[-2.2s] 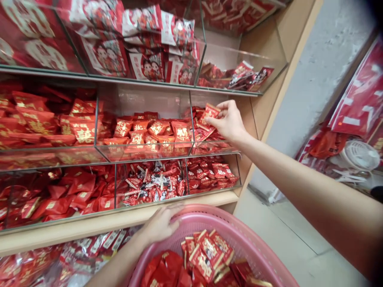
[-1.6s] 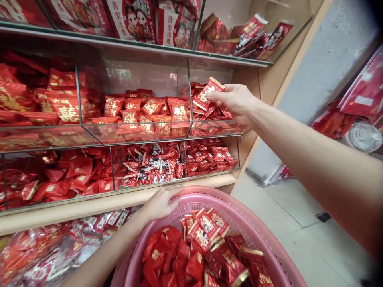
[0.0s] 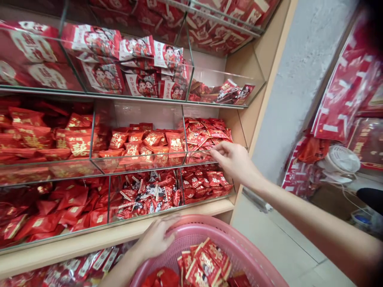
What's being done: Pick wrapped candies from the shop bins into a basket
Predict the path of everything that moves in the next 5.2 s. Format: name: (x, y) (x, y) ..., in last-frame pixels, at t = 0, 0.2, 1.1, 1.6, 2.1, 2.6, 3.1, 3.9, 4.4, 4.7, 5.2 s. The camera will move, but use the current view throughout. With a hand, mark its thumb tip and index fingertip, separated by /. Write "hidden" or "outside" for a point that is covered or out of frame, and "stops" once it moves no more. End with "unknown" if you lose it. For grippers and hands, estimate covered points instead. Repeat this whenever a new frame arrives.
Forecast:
pink plastic basket: (206, 269) (204, 267) outside outside outside outside (203, 284) (201, 259) (205, 274) outside outside
red candy packet with gold edges: hidden hidden (210, 131) (199, 243) (182, 250) (179, 258) (182, 261) stops
red candy packet with gold edges: hidden hidden hidden hidden hidden hidden hidden (200, 141) (212, 140) (215, 182) (203, 249)
right hand: (211, 153)/(212, 158) (193, 140)/(203, 150) (218, 135)/(220, 141) (206, 229)/(208, 234) (189, 234)/(187, 236) (188, 246)/(181, 251) (192, 246)/(185, 245) (201, 138)/(205, 144) (213, 136)/(219, 143) (227, 185)/(230, 191) (218, 253)/(206, 254)

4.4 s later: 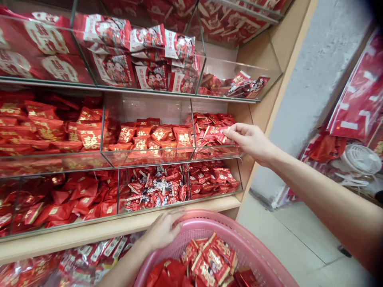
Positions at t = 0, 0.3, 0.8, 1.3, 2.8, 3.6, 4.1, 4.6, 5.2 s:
pink plastic basket: (211, 267) outside outside outside (208, 251) outside outside (207, 279) (208, 249)
red candy packet with gold edges: (221, 136) (225, 178) (209, 243) (197, 244) hidden hidden hidden hidden hidden
red candy packet with gold edges: hidden hidden hidden hidden (220, 143) (216, 211) (200, 239) (191, 246) hidden
right hand: (223, 130)/(229, 139) (237, 181)/(240, 187) (225, 248)/(212, 248) (208, 243)/(204, 250) (227, 144)/(224, 142) (215, 217)/(214, 209) (199, 243)/(200, 232) unknown

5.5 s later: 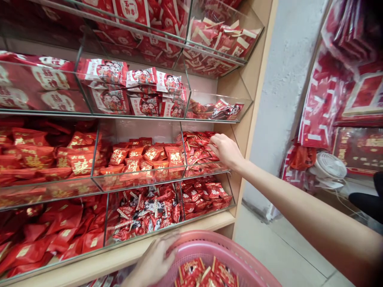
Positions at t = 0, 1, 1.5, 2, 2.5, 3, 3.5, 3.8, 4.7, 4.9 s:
pink plastic basket: (206, 274) outside outside outside outside (211, 283) (210, 267) (209, 269) outside outside
red candy packet with gold edges: (209, 144) (213, 252) (210, 249) (220, 252) (214, 255) (209, 261) (209, 261) (209, 261) (209, 261) hidden
left hand: (175, 251)/(179, 236) (203, 239)/(200, 246) (200, 238)/(198, 246) (207, 270)/(216, 267) (209, 249)/(205, 251) (200, 248)/(206, 256) (209, 147)/(208, 149) (202, 149)/(200, 151) (226, 212)/(225, 214) (221, 219)/(220, 221)
right hand: (210, 145)/(210, 148) (223, 249)/(227, 258) (225, 249)/(225, 255) (229, 237)/(219, 252) (225, 242)/(218, 246) (234, 233)/(226, 230) (235, 235)/(225, 236) (236, 238)/(225, 239) (243, 234)/(225, 238) (236, 241)/(225, 241)

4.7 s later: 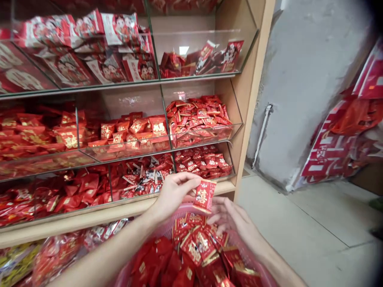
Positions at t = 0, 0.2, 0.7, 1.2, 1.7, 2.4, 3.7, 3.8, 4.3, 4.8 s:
pink plastic basket: (191, 257) (189, 262) (188, 268) (190, 241) (196, 219) (192, 218) (198, 262) (198, 264) (191, 241) (193, 234)
red candy packet with gold edges: (205, 195) (204, 200) (195, 234) hidden hidden hidden hidden hidden hidden hidden
red candy packet with gold edges: hidden hidden hidden hidden hidden (216, 114) (200, 229) (196, 227) hidden hidden
left hand: (203, 181)/(204, 182) (201, 186)/(202, 189) (203, 222)/(200, 232) (198, 212)/(203, 213) (183, 201)/(187, 201) (176, 209)/(180, 196) (179, 204)/(180, 196) stops
right hand: (223, 201)/(209, 203) (216, 206)/(209, 205) (219, 202)/(218, 200) (218, 201)/(214, 201) (218, 176)/(215, 176) (215, 120)/(218, 119) (202, 222)/(204, 220) (200, 226)/(202, 223) (201, 220)/(196, 216) (208, 122)/(218, 123)

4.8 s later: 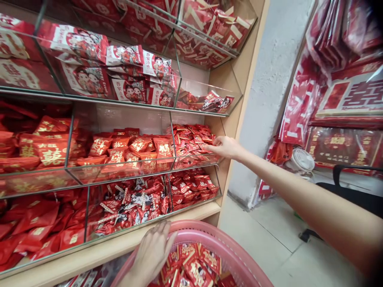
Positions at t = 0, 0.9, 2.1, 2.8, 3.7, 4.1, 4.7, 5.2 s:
pink plastic basket: (191, 268) (192, 267) outside outside (191, 274) outside outside (190, 278)
red candy packet with gold edges: hidden (220, 139) (180, 285) outside hidden hidden hidden hidden
red candy packet with gold edges: hidden hidden hidden hidden (192, 144) (204, 146) (184, 264) (177, 270)
left hand: (173, 234)/(170, 223) (173, 234)/(170, 222) (176, 234)/(173, 225) (175, 234)/(172, 225) (173, 235)/(171, 223) (173, 233)/(171, 224) (166, 231)/(170, 223) (164, 230)/(169, 224)
right hand: (207, 147)/(214, 148) (224, 131)/(223, 136) (182, 284)/(194, 286) (185, 269)/(193, 284) (198, 142)/(198, 144) (208, 144)/(211, 145) (178, 247)/(182, 250) (184, 208)/(183, 214)

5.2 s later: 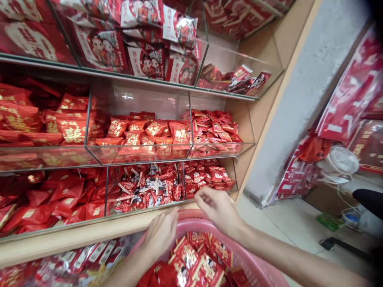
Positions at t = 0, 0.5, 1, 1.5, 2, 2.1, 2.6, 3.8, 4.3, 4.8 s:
pink plastic basket: (200, 263) (199, 247) (198, 240) (203, 274) outside outside outside (200, 269) (200, 252) (199, 251)
red candy packet with gold edges: hidden hidden (200, 132) (227, 164) (212, 271) (211, 271) (213, 272) hidden hidden hidden
right hand: (198, 197)/(197, 203) (195, 133)/(202, 140) (199, 132)/(203, 137) (238, 177)/(236, 180) (208, 243)/(218, 259) (207, 244)/(218, 260) (205, 244)/(215, 257) (179, 259)/(178, 237) (199, 136)/(212, 142) (206, 131)/(213, 136)

